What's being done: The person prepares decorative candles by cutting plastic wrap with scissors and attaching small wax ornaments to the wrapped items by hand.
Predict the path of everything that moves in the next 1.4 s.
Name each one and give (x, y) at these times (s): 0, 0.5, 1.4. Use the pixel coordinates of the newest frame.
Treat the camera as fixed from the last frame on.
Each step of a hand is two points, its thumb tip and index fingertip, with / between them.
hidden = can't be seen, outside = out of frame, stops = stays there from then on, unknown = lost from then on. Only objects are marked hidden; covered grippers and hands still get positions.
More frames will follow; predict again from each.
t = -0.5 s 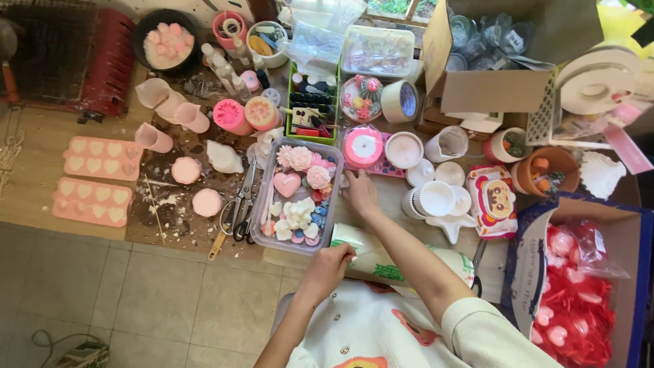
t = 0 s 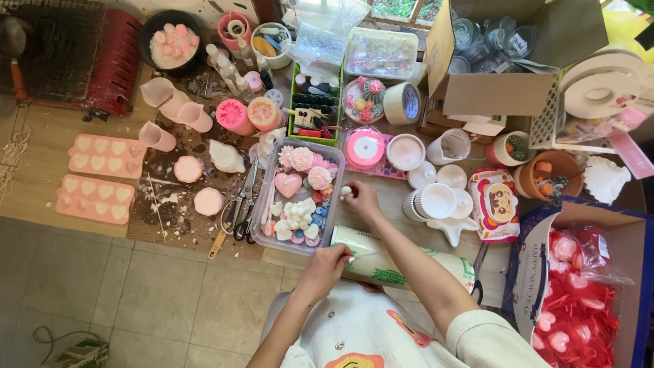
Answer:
small white wax figurine: (345, 191) (357, 217) (356, 236)
tiny white wax piece: (350, 260) (356, 241) (353, 228)
left hand: (348, 258)/(348, 254) (354, 241)/(352, 237) (351, 227)/(351, 225)
right hand: (344, 196)/(347, 184) (362, 219)/(357, 212) (364, 231)/(354, 230)

